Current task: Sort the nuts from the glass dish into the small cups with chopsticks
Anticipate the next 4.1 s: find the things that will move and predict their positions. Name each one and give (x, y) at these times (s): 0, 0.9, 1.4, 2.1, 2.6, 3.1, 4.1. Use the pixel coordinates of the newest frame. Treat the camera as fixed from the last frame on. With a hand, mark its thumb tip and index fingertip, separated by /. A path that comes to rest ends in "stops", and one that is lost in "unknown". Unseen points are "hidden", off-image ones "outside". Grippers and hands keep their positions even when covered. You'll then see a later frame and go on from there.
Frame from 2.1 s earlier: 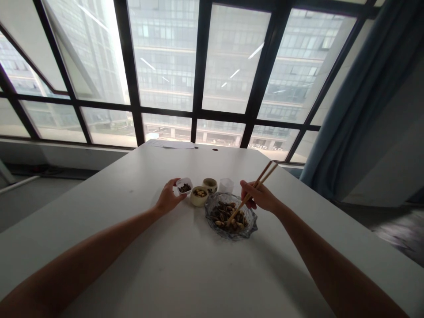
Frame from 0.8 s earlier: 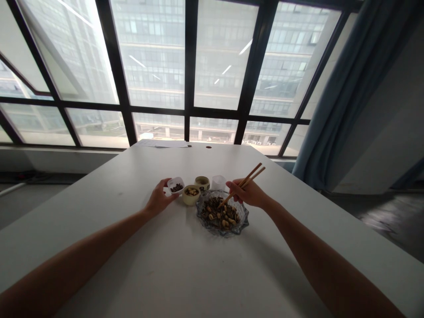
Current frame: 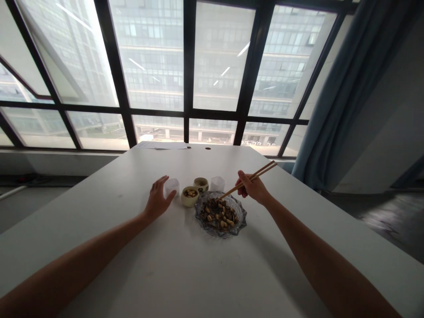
wooden chopsticks: (248, 181) (262, 175) (266, 173) (268, 175) (262, 176) (251, 180) (244, 185)
clear plastic cup: (217, 185) (217, 185) (217, 185) (220, 184) (226, 179) (223, 182) (221, 186)
left hand: (174, 192)/(169, 179) (206, 190)/(203, 174) (206, 187)/(202, 169) (221, 188)/(218, 173) (224, 187)/(227, 167) (224, 188)/(221, 169) (176, 184)/(169, 173)
right hand: (237, 171)/(237, 187) (257, 161)/(250, 177) (267, 158)/(256, 172) (268, 160)/(257, 173) (255, 166)/(247, 177) (241, 173)/(240, 183) (229, 182)/(233, 195)

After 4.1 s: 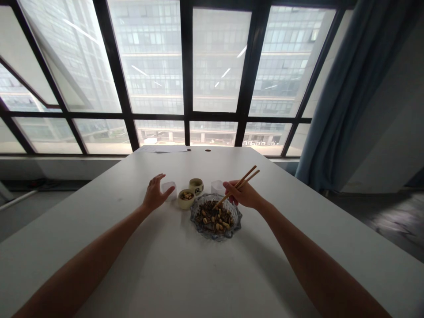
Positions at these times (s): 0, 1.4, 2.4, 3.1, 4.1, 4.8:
wooden chopsticks: (237, 186) (249, 180) (231, 192) (236, 184) (202, 176) (227, 188)
left hand: (173, 186)/(166, 175) (174, 195)/(167, 182) stops
right hand: (222, 183)/(227, 196) (239, 172)/(237, 181) (217, 187)/(221, 199) (226, 176)/(226, 189) (189, 169)/(192, 181) (212, 184)/(220, 199)

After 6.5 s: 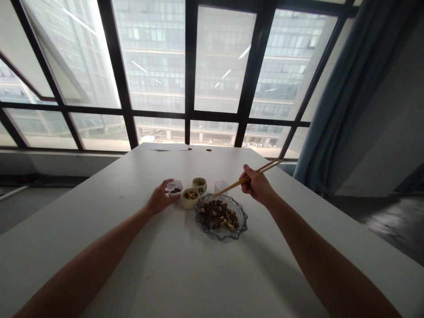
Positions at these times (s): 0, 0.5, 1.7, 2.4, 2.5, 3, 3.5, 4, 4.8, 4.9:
wooden chopsticks: (246, 178) (236, 178) (235, 189) (237, 184) (236, 184) (240, 179) (220, 171) (230, 172) (239, 185) (235, 189)
right hand: (240, 163)/(241, 181) (223, 168)/(219, 182) (218, 191)/(228, 199) (220, 185)/(229, 195) (218, 186)/(228, 195) (231, 171)/(230, 182) (211, 166)/(210, 178) (217, 162)/(214, 178) (222, 183)/(229, 192) (219, 189)/(228, 197)

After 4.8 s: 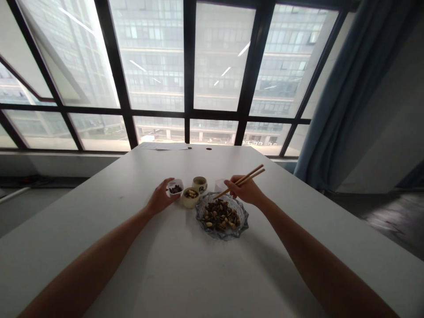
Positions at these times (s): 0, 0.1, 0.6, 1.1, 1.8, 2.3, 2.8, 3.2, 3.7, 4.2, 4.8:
wooden chopsticks: (239, 183) (236, 187) (240, 186) (244, 181) (246, 176) (223, 180) (231, 184) (242, 179) (242, 182) (247, 171) (233, 176)
right hand: (223, 181)/(230, 190) (220, 188)/(229, 196) (224, 185)/(234, 195) (228, 178)/(239, 190) (237, 164)/(239, 178) (211, 173)/(212, 186) (214, 185)/(225, 192) (225, 178)/(238, 191) (225, 183)/(239, 194) (237, 156)/(238, 175) (225, 165)/(219, 183)

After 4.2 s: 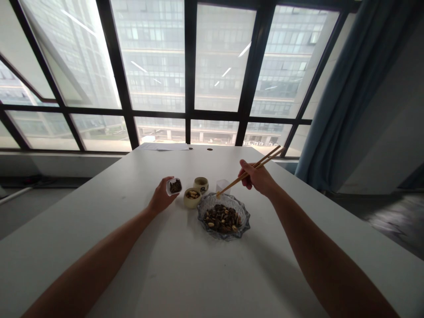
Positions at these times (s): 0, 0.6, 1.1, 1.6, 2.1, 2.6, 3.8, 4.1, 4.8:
wooden chopsticks: (249, 171) (235, 177) (231, 182) (231, 185) (233, 181) (238, 175) (238, 182) (233, 187) (240, 190)
right hand: (238, 157)/(240, 176) (227, 165)/(221, 184) (214, 184)/(223, 194) (212, 189)/(223, 197) (215, 183)/(224, 194) (225, 167)/(227, 182) (223, 175)/(225, 189) (221, 179)/(229, 189) (230, 177)/(237, 192)

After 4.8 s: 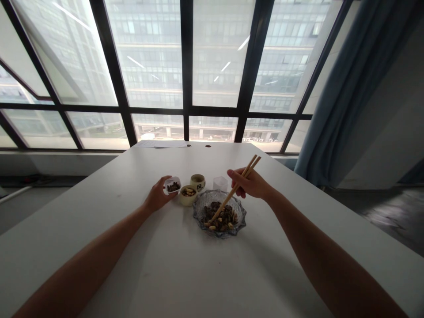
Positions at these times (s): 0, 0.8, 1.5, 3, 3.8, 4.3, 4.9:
wooden chopsticks: (235, 187) (240, 188) (229, 195) (239, 177) (236, 180) stops
right hand: (224, 174)/(233, 190) (226, 173)/(238, 190) (215, 186)/(229, 198) (228, 164)/(235, 183) (223, 171)/(231, 187) (220, 175)/(230, 189) (220, 176)/(230, 190)

